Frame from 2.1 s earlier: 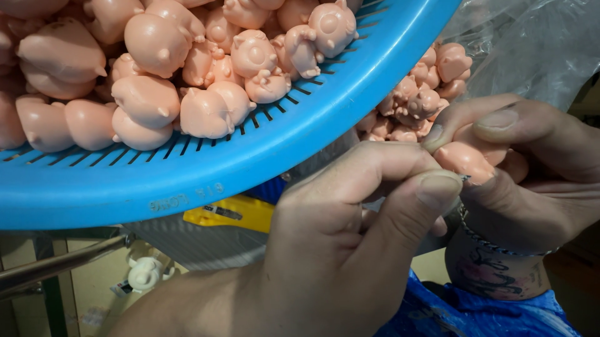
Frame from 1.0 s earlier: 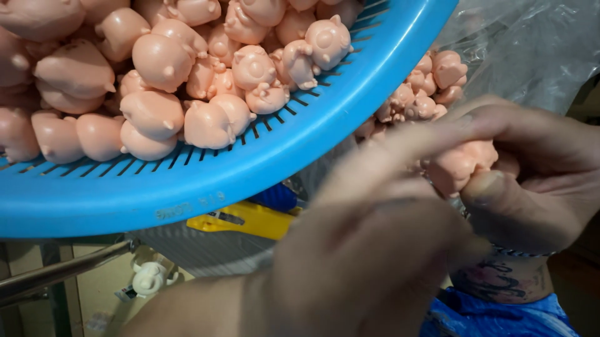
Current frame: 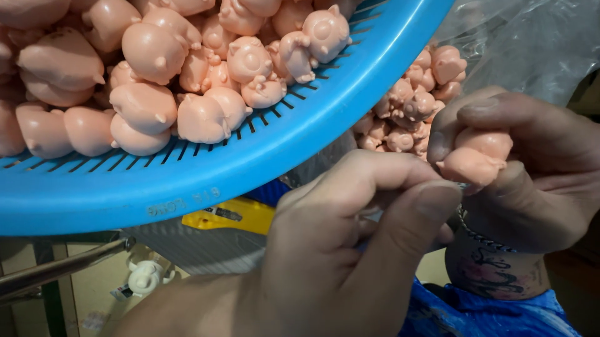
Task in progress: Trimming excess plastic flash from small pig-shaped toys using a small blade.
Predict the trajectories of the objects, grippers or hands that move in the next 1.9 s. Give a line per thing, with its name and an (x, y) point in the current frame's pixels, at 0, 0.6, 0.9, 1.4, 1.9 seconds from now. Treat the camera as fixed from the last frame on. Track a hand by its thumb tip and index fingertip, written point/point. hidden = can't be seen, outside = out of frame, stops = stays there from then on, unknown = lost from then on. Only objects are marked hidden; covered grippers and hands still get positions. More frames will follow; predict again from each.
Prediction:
small metal blade: (462, 185) (451, 178) (452, 180) (454, 184) (466, 191)
pink plastic pig toy: (476, 157) (467, 154) (463, 159) (462, 166) (464, 160)
left hand: (453, 237)/(439, 215) (439, 208)/(439, 194) (433, 193)/(441, 189) (434, 195)/(441, 199) (441, 203)/(448, 198)
right hand: (484, 170)/(470, 117) (477, 170)/(456, 117) (477, 168)/(443, 130) (486, 180)/(441, 142) (499, 171)/(462, 121)

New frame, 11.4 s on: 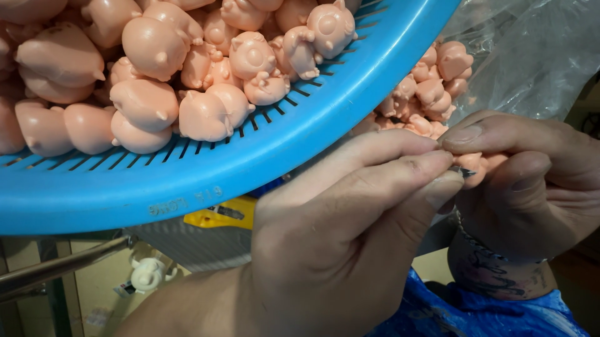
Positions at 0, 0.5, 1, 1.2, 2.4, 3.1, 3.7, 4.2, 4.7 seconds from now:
small metal blade: (462, 172) (490, 176) hidden hidden (517, 154) (509, 194) (517, 204) (530, 220) (526, 206)
pink plastic pig toy: (473, 167) (546, 147) (547, 178) (548, 189) (506, 157) (519, 150) (532, 153) (522, 151) (527, 151)
left hand: (440, 193)/(433, 170) (467, 197)/(465, 167) (491, 195)/(498, 180) (496, 205)/(501, 194) (489, 168)/(492, 141) (489, 166)/(489, 127) (504, 173)/(497, 147) (509, 196)/(512, 157) (506, 179)/(495, 137)
right hand: (526, 176)/(461, 142) (532, 157)/(522, 140) (477, 211)/(471, 180) (483, 209)/(474, 189) (515, 191)/(524, 116) (519, 190)/(569, 126) (530, 181)/(556, 173) (595, 166)/(554, 135) (528, 194)/(568, 102)

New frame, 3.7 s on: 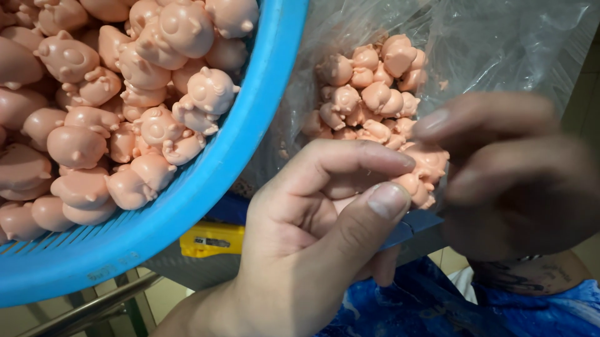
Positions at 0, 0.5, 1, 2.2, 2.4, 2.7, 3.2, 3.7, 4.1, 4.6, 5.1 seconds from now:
small metal blade: (412, 225) (414, 242) (412, 229) (389, 181) (383, 181) (382, 180) (387, 179) (384, 177) (380, 177) (373, 172) (374, 172)
pink plastic pig toy: (421, 172) (423, 167) (447, 158) (419, 166) (417, 167) (415, 166) (417, 159) (415, 157) (415, 156) (419, 158) (437, 148)
left hand: (390, 199)/(397, 167) (396, 220)/(397, 182) (386, 206)/(385, 162) (365, 197)/(378, 180) (362, 195)/(372, 186) (363, 193)/(371, 180) (367, 193)/(372, 187) (365, 191)/(373, 185) (362, 192)/(371, 181) (349, 189)/(361, 178) (344, 186)/(365, 169)
right hand: (455, 189)/(476, 178) (501, 170)/(478, 134) (458, 201)/(474, 103) (418, 190)/(439, 149) (418, 190)/(437, 150) (414, 191)/(435, 150) (409, 173)/(430, 140) (410, 175)/(427, 133) (410, 171)/(423, 132) (414, 174)/(428, 132) (419, 182)/(449, 137)

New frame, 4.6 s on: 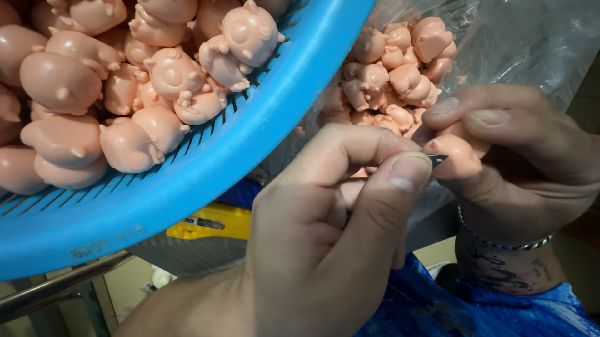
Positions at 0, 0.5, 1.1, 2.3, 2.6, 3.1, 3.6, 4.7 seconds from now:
small metal blade: (437, 160) (442, 159) (442, 195) (469, 203) (469, 198) (460, 190) (445, 187) (493, 193)
pink plastic pig toy: (457, 153) (502, 142) (532, 152) (521, 168) (524, 169) (515, 171) (498, 167) (521, 182)
left hand: (407, 178)/(414, 167) (410, 173)/(421, 156) (488, 210)/(470, 183) (496, 208)/(500, 195) (493, 210)/(500, 193) (488, 209)/(491, 190) (470, 193)/(485, 183) (471, 210)/(491, 193)
right hand: (445, 170)/(474, 125) (453, 179)/(509, 131) (525, 167)/(538, 83) (514, 163)/(493, 113) (513, 165)/(483, 117) (500, 170)/(468, 125) (497, 163)/(461, 116) (493, 186)/(463, 148)

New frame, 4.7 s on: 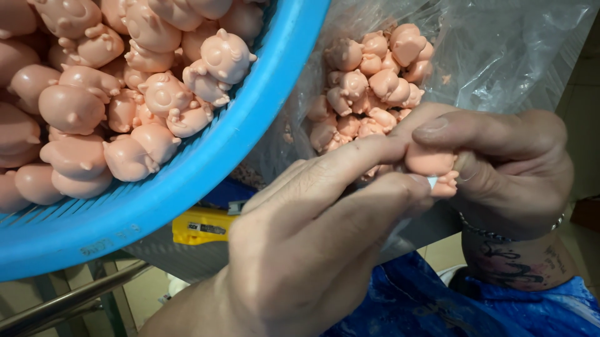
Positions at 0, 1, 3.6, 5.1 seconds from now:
small metal blade: (428, 182) hidden hidden (341, 146)
pink plastic pig toy: (432, 168) (393, 92) hidden hidden
left hand: (415, 198)/(423, 182) (387, 198)/(370, 173) (399, 227)/(387, 201) (330, 163)/(321, 145)
right hand: (453, 177)/(422, 144) (484, 123)/(508, 25) outside (402, 155)/(388, 108)

